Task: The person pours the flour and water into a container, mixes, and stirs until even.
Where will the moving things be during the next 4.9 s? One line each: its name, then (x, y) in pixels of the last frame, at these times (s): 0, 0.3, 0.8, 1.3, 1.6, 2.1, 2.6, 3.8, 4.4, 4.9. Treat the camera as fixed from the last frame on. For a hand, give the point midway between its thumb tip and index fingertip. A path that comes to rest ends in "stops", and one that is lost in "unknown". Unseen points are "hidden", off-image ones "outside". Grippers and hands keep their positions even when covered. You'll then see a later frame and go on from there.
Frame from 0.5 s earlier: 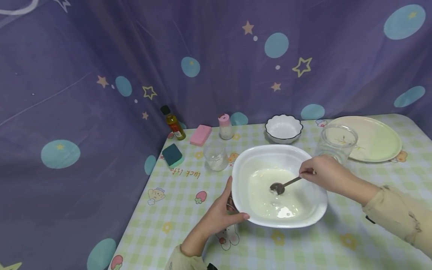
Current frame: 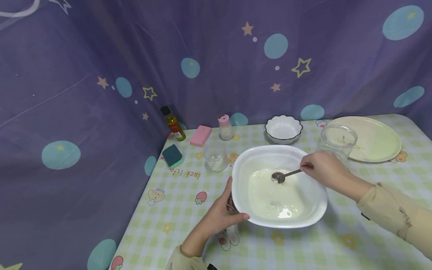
long dark metal spoon: (289, 174) (297, 173) (307, 189) (292, 200) (276, 199) (267, 187) (273, 173) (305, 184) (297, 197) (280, 197)
right hand: (297, 169) (304, 169) (313, 182) (296, 192) (282, 191) (274, 183) (280, 171) (314, 177) (304, 189) (288, 190)

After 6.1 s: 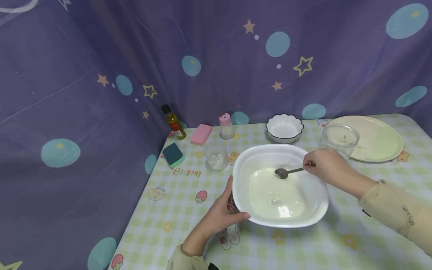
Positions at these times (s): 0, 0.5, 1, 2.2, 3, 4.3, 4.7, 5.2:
long dark metal spoon: (292, 171) (302, 182) (299, 197) (268, 182) (290, 170) (276, 195) (268, 186) (280, 171)
right hand: (300, 169) (310, 177) (306, 188) (277, 178) (297, 168) (283, 188) (277, 182) (288, 170)

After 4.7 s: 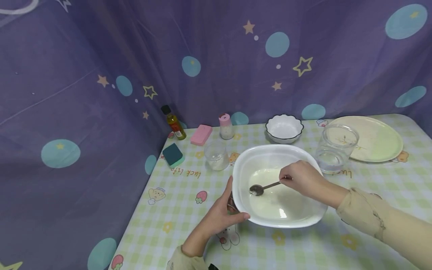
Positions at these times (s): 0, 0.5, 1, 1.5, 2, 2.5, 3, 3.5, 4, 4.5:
long dark metal spoon: (268, 186) (280, 172) (296, 172) (297, 187) (280, 195) (271, 184) (286, 171) (301, 176) (304, 192) (287, 202)
right hand: (277, 182) (287, 170) (304, 170) (305, 181) (289, 190) (280, 181) (293, 170) (310, 173) (311, 185) (294, 195)

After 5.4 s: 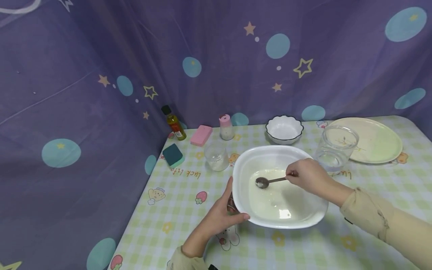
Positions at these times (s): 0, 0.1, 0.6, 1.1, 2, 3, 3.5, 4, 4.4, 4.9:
long dark metal spoon: (274, 180) (275, 178) (280, 168) (295, 168) (301, 190) (280, 176) (297, 173) (307, 187) (296, 192) (281, 189)
right hand: (282, 178) (283, 176) (290, 168) (306, 167) (310, 183) (291, 175) (308, 171) (318, 179) (306, 186) (291, 185)

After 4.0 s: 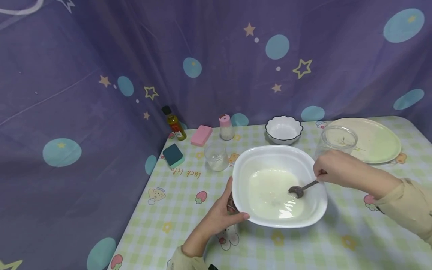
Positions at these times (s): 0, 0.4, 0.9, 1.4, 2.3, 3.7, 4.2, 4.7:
long dark metal spoon: (306, 187) (295, 192) (280, 189) (280, 176) (290, 166) (331, 167) (362, 174) (357, 186)
right hand: (317, 179) (305, 186) (290, 185) (288, 175) (305, 171) (354, 176) (386, 184) (372, 194)

